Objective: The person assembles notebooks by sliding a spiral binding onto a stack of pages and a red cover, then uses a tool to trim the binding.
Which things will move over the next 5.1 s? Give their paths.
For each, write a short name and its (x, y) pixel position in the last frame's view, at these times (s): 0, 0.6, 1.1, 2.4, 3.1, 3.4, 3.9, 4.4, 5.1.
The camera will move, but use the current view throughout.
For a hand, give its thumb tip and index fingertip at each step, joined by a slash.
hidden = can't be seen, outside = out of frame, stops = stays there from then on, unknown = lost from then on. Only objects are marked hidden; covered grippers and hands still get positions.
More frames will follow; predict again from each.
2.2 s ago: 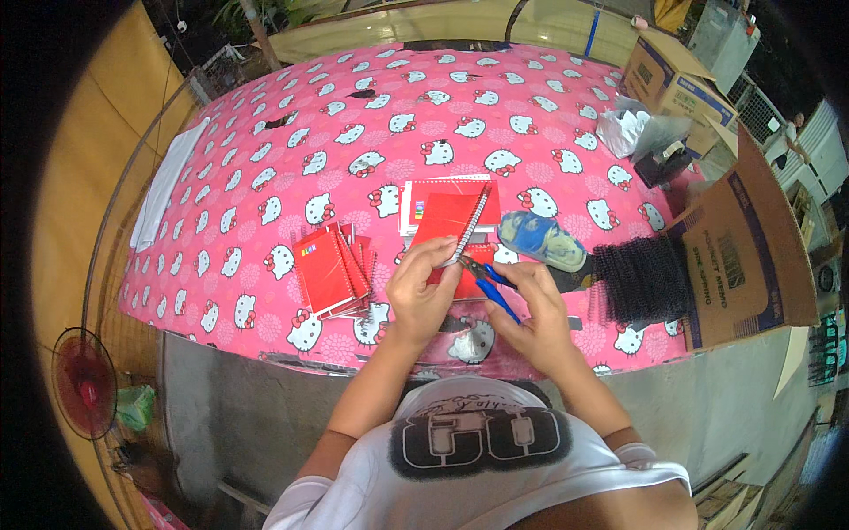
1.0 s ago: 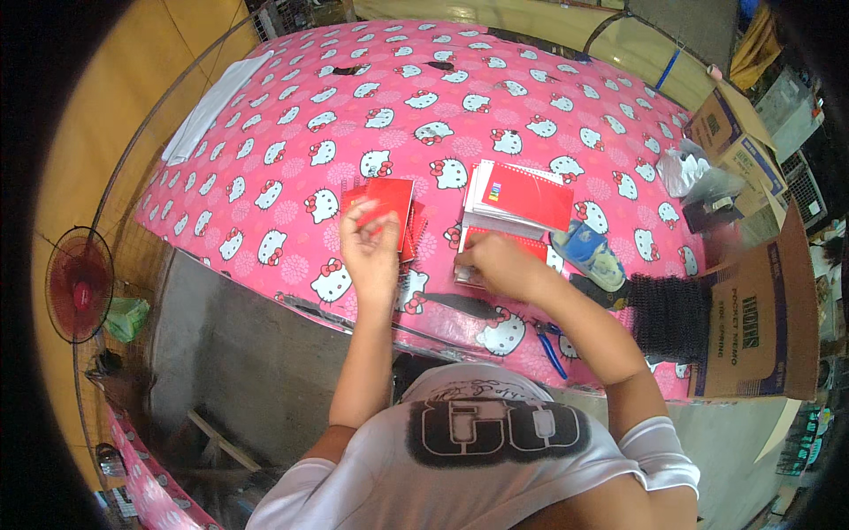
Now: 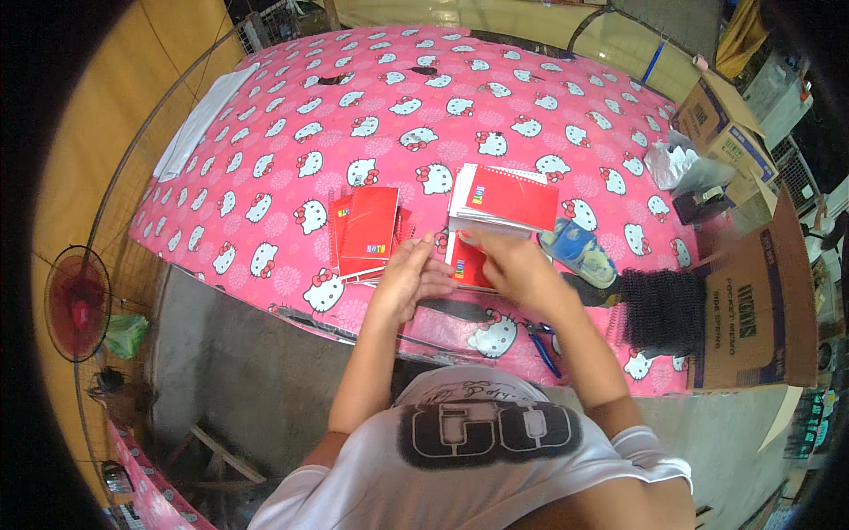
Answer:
blue and green slipper: (578, 254) (578, 254) (578, 254) (578, 254) (578, 254) (578, 254) (565, 247) (608, 280) (555, 240)
red pocket notebook: (486, 262) (488, 262) (506, 261) (504, 260) (500, 265) (496, 267) (499, 270) (523, 273) (524, 269)
black spiral binding coil: hidden hidden (626, 293) (569, 275) (565, 276) (553, 279) (557, 285) (550, 282) (531, 267)
left hand: (441, 245)/(438, 240) (480, 264)/(484, 231) (524, 260)/(519, 253) (526, 267)/(521, 253) (525, 271)/(529, 258) (527, 279)/(528, 264) (524, 281)/(525, 261) (537, 284)/(535, 263) (499, 255)/(501, 229)
right hand: (482, 269)/(464, 243) (514, 268)/(524, 254) (613, 293)/(621, 293) (549, 274)/(546, 258) (546, 273)/(557, 268) (544, 279)/(554, 272) (560, 226)/(572, 204) (585, 283)/(586, 258) (571, 264)/(570, 238)

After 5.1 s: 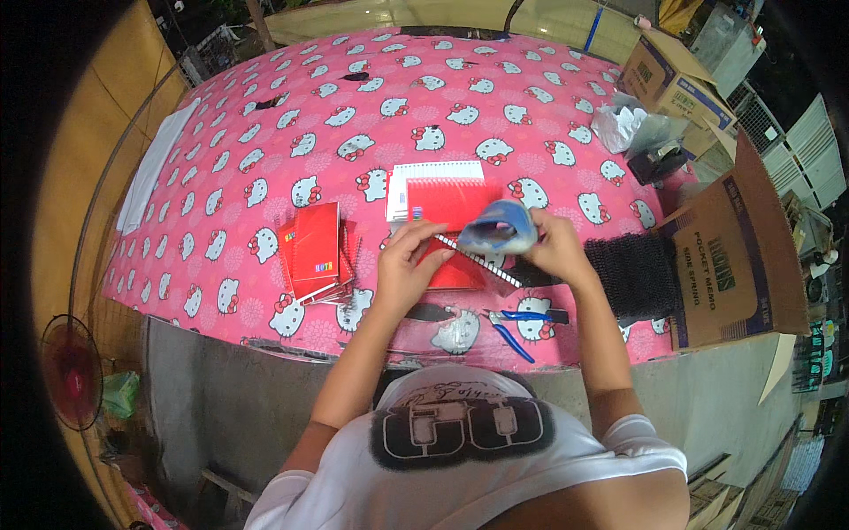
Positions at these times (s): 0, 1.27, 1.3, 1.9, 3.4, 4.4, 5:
blue-handled cutting pliers: (511, 327) (519, 315) (519, 311) (483, 270) (509, 332) stops
blue and green slipper: (500, 229) (534, 228) stops
red pocket notebook: (474, 264) (441, 212) (439, 213) (439, 211) (311, 241) (299, 248) (299, 248)
red pocket notebook: (452, 274) (452, 274) (452, 274) (452, 274) (452, 274) (445, 256) (442, 258)
loose red notebook cover: (454, 205) (454, 205) (454, 205) (454, 205) (471, 197) (444, 181) (444, 181)
black spiral binding coil: (479, 261) (463, 206) (461, 206) (460, 206) hidden (321, 243) (321, 243)
left hand: (445, 255)/(442, 228) (450, 241)/(440, 230) (449, 241)/(439, 230) (440, 246)/(438, 233) (305, 203)/(298, 183) (353, 259)/(357, 244) (374, 264)/(379, 255)
right hand: (522, 250)/(517, 224) (511, 329)/(525, 300) (509, 325)/(521, 294) (473, 291)/(483, 256) (500, 207)/(514, 195) (408, 286)/(407, 280) (413, 278)/(401, 271)

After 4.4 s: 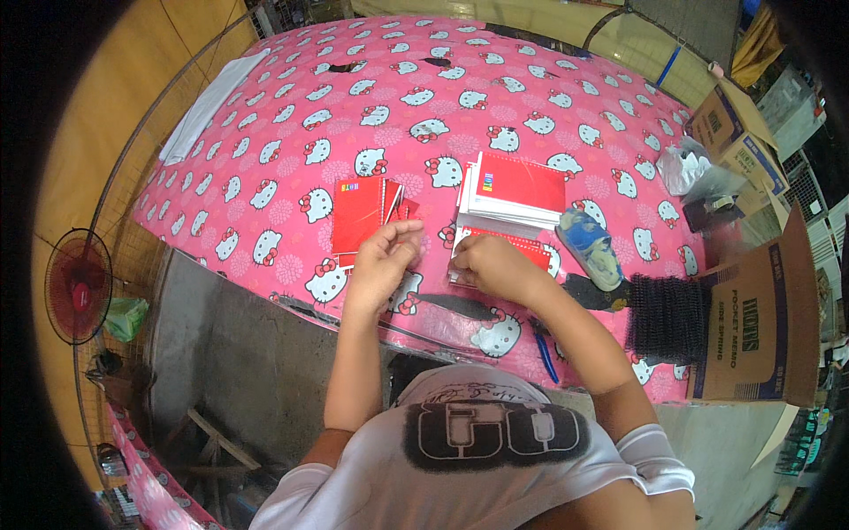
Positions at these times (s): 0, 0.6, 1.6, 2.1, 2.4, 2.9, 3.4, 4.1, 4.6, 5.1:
blue and green slipper: (589, 248) (589, 248) (589, 248) (589, 248) (589, 248) (589, 248) (589, 248) (587, 241) (575, 268) (570, 242)
red pocket notebook: (504, 256) (502, 257) (497, 259) (505, 259) (508, 258) (507, 259) (505, 259) (522, 267) (526, 265) (536, 274)
black spiral binding coil: hidden hidden hidden (644, 291) (591, 281) (581, 281) (569, 275) (567, 290) (547, 273) (541, 263)
left hand: (416, 238)/(421, 224) (434, 247)/(439, 239) (516, 265)/(516, 249) (520, 262)/(520, 256) (529, 267)/(526, 254) (532, 270)/(528, 257) (527, 271)/(528, 253) (537, 283)/(532, 260) (541, 281)/(540, 253) (507, 254)/(509, 227)
right hand: (462, 277)/(461, 270) (469, 270)/(458, 260) (528, 278)/(539, 263) (635, 288)/(641, 285) (565, 283)/(568, 269) (553, 277)/(553, 264) (545, 270)/(553, 264) (591, 266)/(608, 255) (595, 285)/(600, 260) (580, 274)/(587, 250)

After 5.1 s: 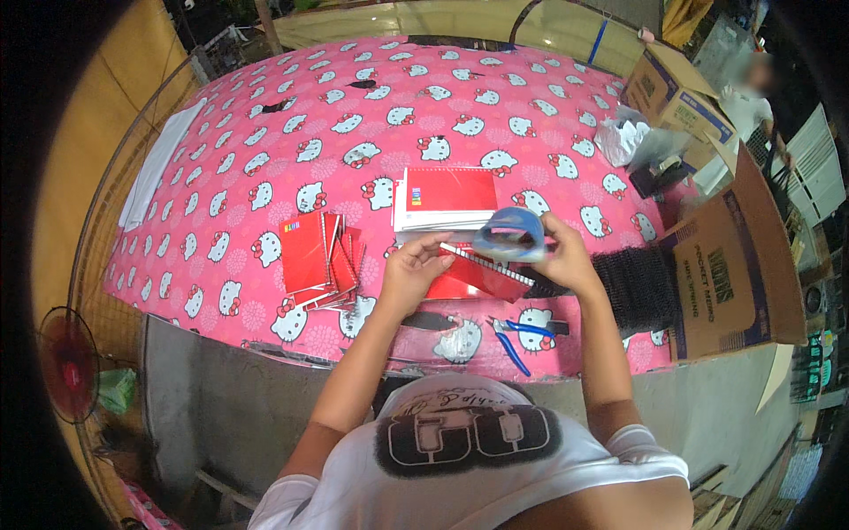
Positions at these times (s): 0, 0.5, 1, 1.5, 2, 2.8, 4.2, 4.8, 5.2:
blue-handled cutting pliers: (512, 338) (512, 338) (510, 333) (485, 278) (497, 313) (512, 339) stops
blue and green slipper: (511, 236) (561, 203) (533, 224) stops
red pocket notebook: (483, 274) (485, 275) (441, 216) (441, 215) (355, 199) (299, 248) stops
red pocket notebook: (448, 285) (448, 285) (448, 285) (448, 285) (448, 285) (440, 269) (458, 260) stops
black spiral binding coil: (487, 262) (489, 264) (467, 215) (469, 208) (384, 211) (276, 257) hidden hidden hidden
black spiral binding coil: hidden hidden hidden hidden hidden hidden (567, 254) (523, 249) (518, 265)
left hand: (451, 261)/(448, 234) (450, 264)/(449, 246) (457, 249)/(451, 235) (444, 256)/(454, 238) (315, 225)/(303, 229) (365, 256)/(365, 250) (476, 264)/(477, 256) (476, 262)/(479, 252) (471, 268)/(471, 253)
right hand: (527, 265)/(529, 240) (557, 234)/(567, 216) (515, 347)/(526, 317) (477, 296)/(491, 261) (490, 325)/(491, 306) (422, 282)/(413, 271) (563, 261)/(559, 251) (504, 262)/(503, 254) (494, 266)/(502, 253)

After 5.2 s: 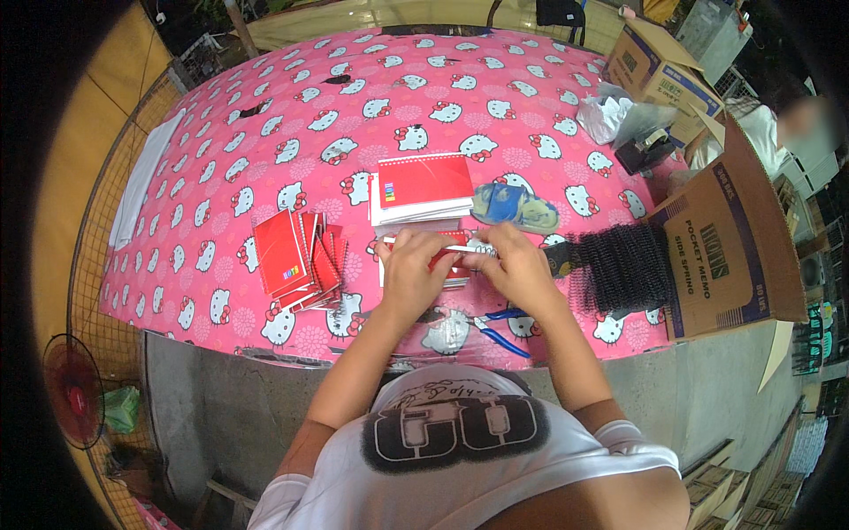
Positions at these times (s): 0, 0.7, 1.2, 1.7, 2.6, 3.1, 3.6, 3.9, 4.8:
blue-handled cutting pliers: (500, 327) (500, 327) (500, 327) (500, 327) (500, 327) (500, 327) (507, 331) (510, 321) (461, 264)
blue and green slipper: (515, 208) (513, 198) (516, 233) (511, 218) (517, 204) stops
red pocket notebook: (432, 254) (460, 255) (475, 260) (470, 263) (486, 256) (498, 278) (503, 260) (480, 249) (408, 213)
black spiral binding coil: (500, 252) (506, 259) (487, 255) (475, 256) (490, 264) (520, 281) (510, 249) (486, 224) (434, 213)
left hand: (453, 259)/(451, 243) (469, 260)/(460, 242) (477, 263)/(470, 231) (437, 248)/(432, 225) (454, 248)/(445, 232) (507, 335)/(520, 299) (496, 263)/(495, 249) (447, 224)/(446, 212) (427, 240)/(414, 230)
right hand: (475, 255)/(483, 241) (527, 225)/(537, 208) (532, 249)/(531, 224) (512, 242)/(512, 217) (534, 230)/(545, 213) (529, 318)/(537, 295) (512, 354)/(524, 305) (512, 335)/(520, 305) (458, 279)/(464, 245)

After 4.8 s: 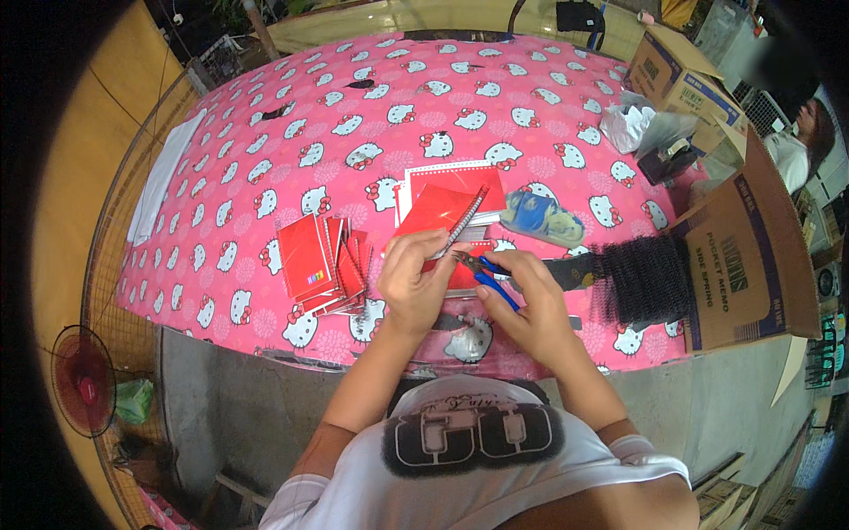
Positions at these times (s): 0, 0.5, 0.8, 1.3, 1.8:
blue-handled cutting pliers: (488, 274) (498, 275) (482, 276) (472, 287) (542, 315)
red pocket notebook: (435, 221) (445, 217) (445, 214) (411, 202) (295, 267)
black spiral binding coil: (462, 223) (458, 223) (458, 213) (414, 198) hidden
left hand: (454, 249)/(441, 239) (448, 250)/(438, 238) (452, 239)/(435, 239) (371, 220)/(357, 212) (297, 213)/(297, 199)
right hand: (484, 289)/(492, 256) (489, 293)/(501, 259) (475, 294)/(487, 255) (476, 302)/(472, 279) (438, 305)/(429, 286)

